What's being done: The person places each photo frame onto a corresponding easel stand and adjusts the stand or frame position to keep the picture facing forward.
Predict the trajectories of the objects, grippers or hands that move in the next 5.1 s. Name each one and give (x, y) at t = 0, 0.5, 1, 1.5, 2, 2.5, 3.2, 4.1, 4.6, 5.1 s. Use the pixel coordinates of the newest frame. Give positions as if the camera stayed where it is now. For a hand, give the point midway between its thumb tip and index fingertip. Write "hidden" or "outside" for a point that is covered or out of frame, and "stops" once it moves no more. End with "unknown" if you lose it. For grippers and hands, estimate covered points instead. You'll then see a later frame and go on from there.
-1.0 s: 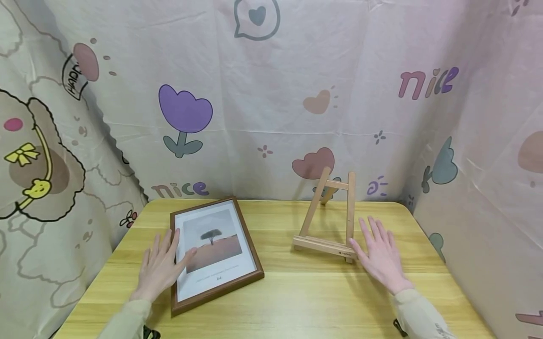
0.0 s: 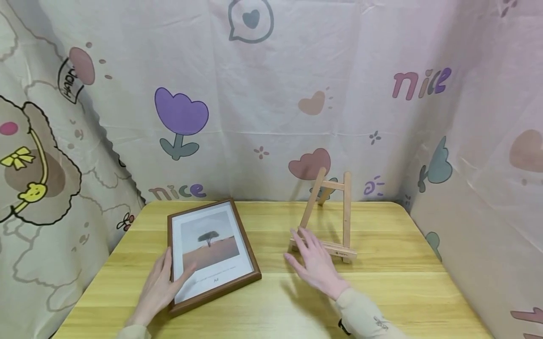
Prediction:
brown wooden photo frame with tree picture: (210, 253) (210, 253) (210, 253) (211, 253) (211, 253) (211, 253) (210, 252) (209, 244) (209, 241) (208, 239)
left hand: (171, 259) (171, 267) (170, 278) (171, 284) stops
right hand: (283, 244) (257, 249) (247, 256) (243, 263) (243, 264) (242, 264) (244, 262) (246, 261) (242, 264) (240, 260)

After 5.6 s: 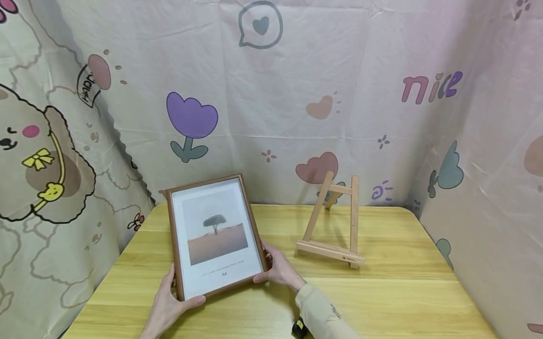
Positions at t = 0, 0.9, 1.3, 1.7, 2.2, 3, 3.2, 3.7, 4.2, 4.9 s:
brown wooden photo frame with tree picture: (216, 238) (215, 230) (217, 227) (223, 223) (234, 220) (247, 216) (250, 215) (260, 214) (270, 212) (282, 211)
left hand: (179, 282) (179, 275) (181, 272) (187, 268) (198, 264) (209, 262) (213, 260) (223, 257) (232, 255) (245, 251)
right hand: (249, 260) (251, 256) (254, 255) (260, 253) (269, 252) (281, 253) (285, 253) (295, 253) (304, 255) (316, 255)

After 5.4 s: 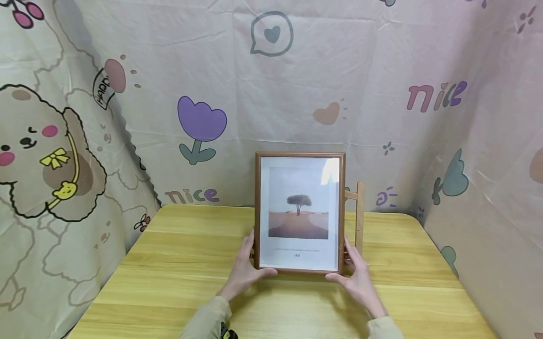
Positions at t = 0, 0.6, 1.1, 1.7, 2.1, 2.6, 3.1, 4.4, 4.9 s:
brown wooden photo frame with tree picture: (300, 213) (310, 211) (319, 209) (327, 207) (335, 202) (342, 199) (346, 201) stops
left hand: (260, 251) (270, 247) (278, 243) (287, 239) (292, 233) (298, 228) (301, 228) stops
right hand: (332, 258) (342, 257) (350, 255) (358, 253) (364, 250) (370, 248) stops

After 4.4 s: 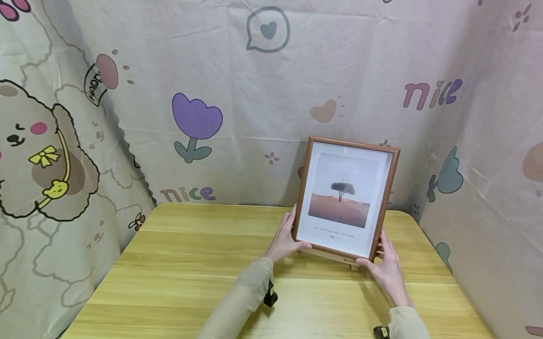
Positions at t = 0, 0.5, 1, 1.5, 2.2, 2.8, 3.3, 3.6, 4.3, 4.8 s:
brown wooden photo frame with tree picture: (344, 200) (343, 199) (344, 199) (343, 199) (343, 198) (343, 199) (343, 198) (342, 199) (337, 198) (332, 198)
left hand: (300, 226) (300, 225) (299, 226) (298, 227) (296, 230) (296, 230) (296, 230) (295, 230) (291, 231) (286, 232)
right hand: (367, 244) (367, 244) (366, 244) (366, 245) (363, 246) (363, 246) (363, 246) (363, 246) (359, 246) (355, 245)

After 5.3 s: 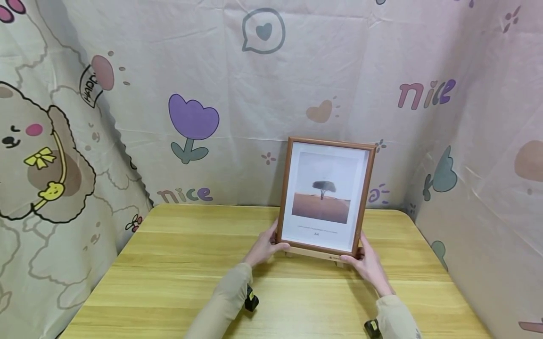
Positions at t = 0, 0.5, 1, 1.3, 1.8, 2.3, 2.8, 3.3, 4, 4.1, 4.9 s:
brown wooden photo frame with tree picture: (324, 197) (320, 196) (316, 195) (314, 196) (312, 195) (307, 194) (302, 194) (299, 194) (293, 193) (293, 193) (288, 193)
small light wooden easel stand: (313, 253) (310, 254) (307, 253) (305, 253) (303, 253) (300, 253) (297, 253) (293, 252) (290, 252) (290, 252) (285, 251)
left hand: (280, 231) (275, 232) (272, 233) (269, 234) (267, 234) (263, 235) (259, 234) (255, 234) (251, 235) (250, 235) (246, 234)
right hand: (347, 244) (344, 243) (340, 242) (338, 241) (336, 240) (332, 239) (328, 238) (324, 238) (320, 237) (319, 237) (315, 236)

